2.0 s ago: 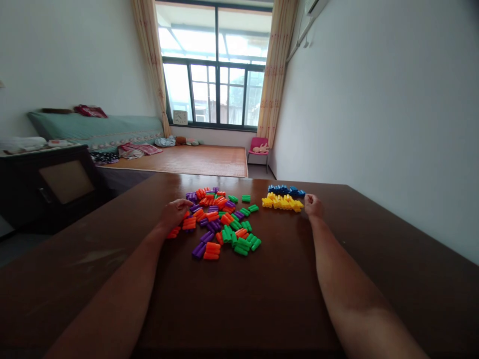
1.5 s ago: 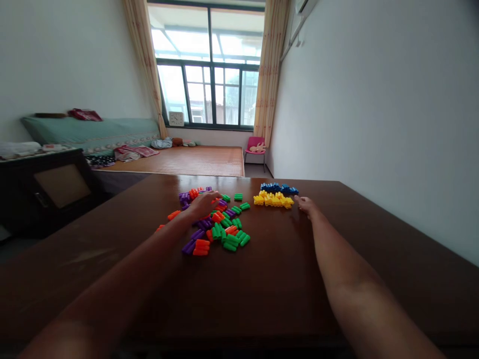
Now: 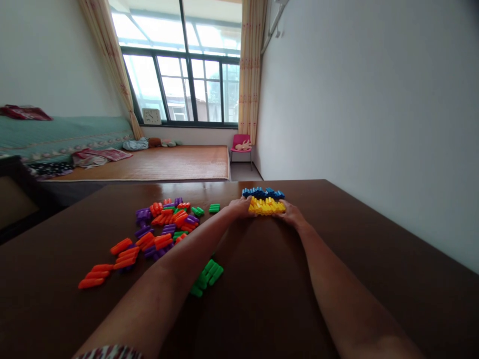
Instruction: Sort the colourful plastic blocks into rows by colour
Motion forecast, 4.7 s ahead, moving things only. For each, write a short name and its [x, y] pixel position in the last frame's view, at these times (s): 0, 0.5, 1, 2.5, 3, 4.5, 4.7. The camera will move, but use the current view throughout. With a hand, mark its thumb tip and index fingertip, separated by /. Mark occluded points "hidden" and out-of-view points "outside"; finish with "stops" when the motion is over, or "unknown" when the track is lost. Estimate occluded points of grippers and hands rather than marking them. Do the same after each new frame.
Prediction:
orange plastic block: [96, 276] [96, 276] [95, 288] [249, 230] [251, 230] [237, 235] [237, 235]
left hand: [258, 217]/[252, 198] [248, 213]/[244, 195] [134, 247]/[129, 234] [141, 240]/[150, 236] [147, 239]/[152, 237] [143, 237]/[150, 241] [143, 237]/[150, 240]
right hand: [273, 215]/[278, 201] [285, 202]/[290, 199] unknown

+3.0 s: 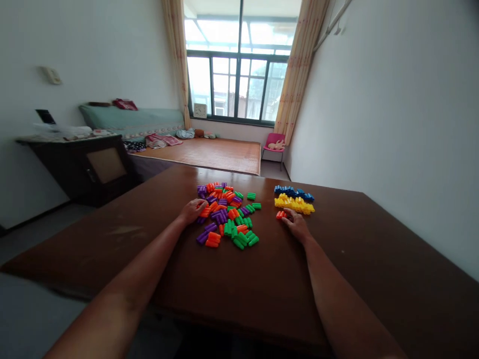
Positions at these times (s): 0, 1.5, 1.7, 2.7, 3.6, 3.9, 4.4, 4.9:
orange plastic block: hidden [234, 221] [232, 221] [288, 214] [281, 215] stops
orange plastic block: hidden [205, 212] [205, 212] [206, 212] [222, 210] [233, 215] [287, 208] [280, 210]
left hand: [206, 203]/[207, 204] [204, 201]/[206, 206] [204, 202]/[206, 205] [207, 204]/[209, 204] [219, 211]/[221, 207] [230, 215]/[234, 213] [206, 196]/[211, 195] [201, 200]/[205, 199]
right hand: [283, 217]/[282, 209] [240, 219]/[238, 210] [235, 223]/[234, 219] [286, 219]/[288, 211] [261, 214]/[257, 210] [242, 217]/[240, 210] [278, 206]/[285, 204] [276, 210]/[282, 207]

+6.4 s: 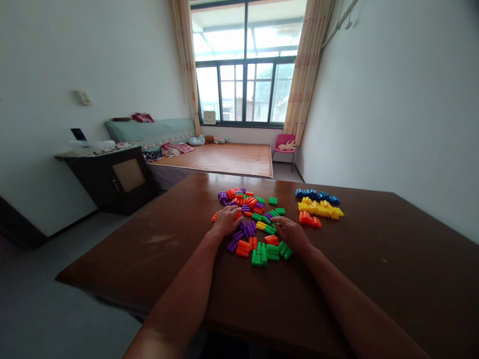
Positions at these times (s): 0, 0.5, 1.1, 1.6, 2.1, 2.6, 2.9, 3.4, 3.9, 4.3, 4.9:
orange plastic block: [239, 214] [246, 221] [257, 230] [260, 232] [324, 212] [325, 216] [325, 218] [325, 222] stops
orange plastic block: [232, 226] [232, 226] [232, 226] [232, 226] [232, 226] [232, 226] [232, 226] [232, 226] [232, 226] [232, 228] [259, 227]
left hand: [241, 217]/[241, 210] [240, 215]/[239, 214] [262, 224]/[256, 225] [260, 232]/[263, 211] [247, 208]/[246, 201] [241, 205]/[240, 201] [235, 202]/[234, 199] [225, 199]/[224, 197] [226, 203]/[225, 201] [228, 235]/[232, 223] [259, 236]/[266, 223]
right hand: [277, 225]/[272, 221] [275, 227]/[270, 224] [265, 235]/[260, 224] [263, 238]/[257, 225] [319, 214]/[321, 208] [315, 219]/[318, 210] [306, 223]/[298, 220] [321, 216]/[321, 212] [321, 225]/[322, 217] [320, 212]/[322, 205] [262, 228]/[261, 220]

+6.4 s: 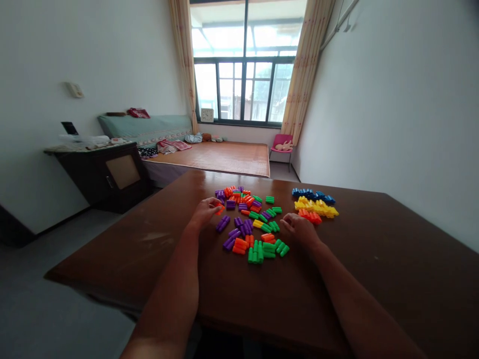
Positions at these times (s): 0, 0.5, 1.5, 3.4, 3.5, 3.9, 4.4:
orange plastic block: [221, 209] [261, 223] [311, 224] [320, 232] stops
left hand: [225, 209]/[223, 206] [258, 227]/[253, 222] [228, 201]/[227, 200] [258, 199]/[254, 198] unknown
right hand: [282, 222]/[285, 225] [269, 222]/[264, 218] [303, 229]/[298, 225] [287, 219]/[283, 216] [287, 219]/[283, 216] [286, 220]/[282, 218] [254, 265]/[250, 264]

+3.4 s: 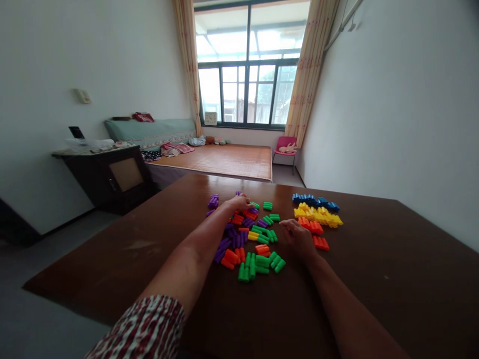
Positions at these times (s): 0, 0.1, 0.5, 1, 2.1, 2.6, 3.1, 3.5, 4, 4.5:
orange plastic block: hidden hidden hidden hidden [317, 208] [327, 231] stops
orange plastic block: hidden hidden hidden hidden hidden [214, 217] [216, 218] [228, 215] [257, 241] [344, 230]
right hand: [285, 229]/[280, 225] [285, 229]/[281, 226] [283, 230]/[280, 228] [244, 283]/[239, 282] [318, 212]/[324, 211] [327, 230]/[336, 234] [330, 225]/[328, 221] [304, 227]/[303, 219] [261, 248]/[261, 236] [333, 225]/[340, 226]

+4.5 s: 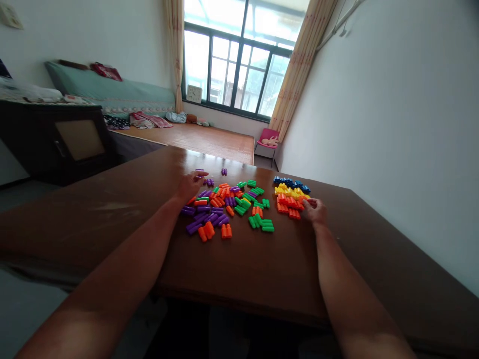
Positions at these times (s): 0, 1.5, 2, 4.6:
orange plastic block: [311, 203] [301, 206] stops
orange plastic block: [191, 200] [250, 200] [307, 207] [306, 207]
left hand: [204, 178]/[207, 174] [244, 200]/[242, 199] [220, 183]/[220, 185] [217, 182]/[221, 179]
right hand: [304, 199]/[308, 201] [255, 204]/[255, 193] [307, 207]/[313, 209] unknown

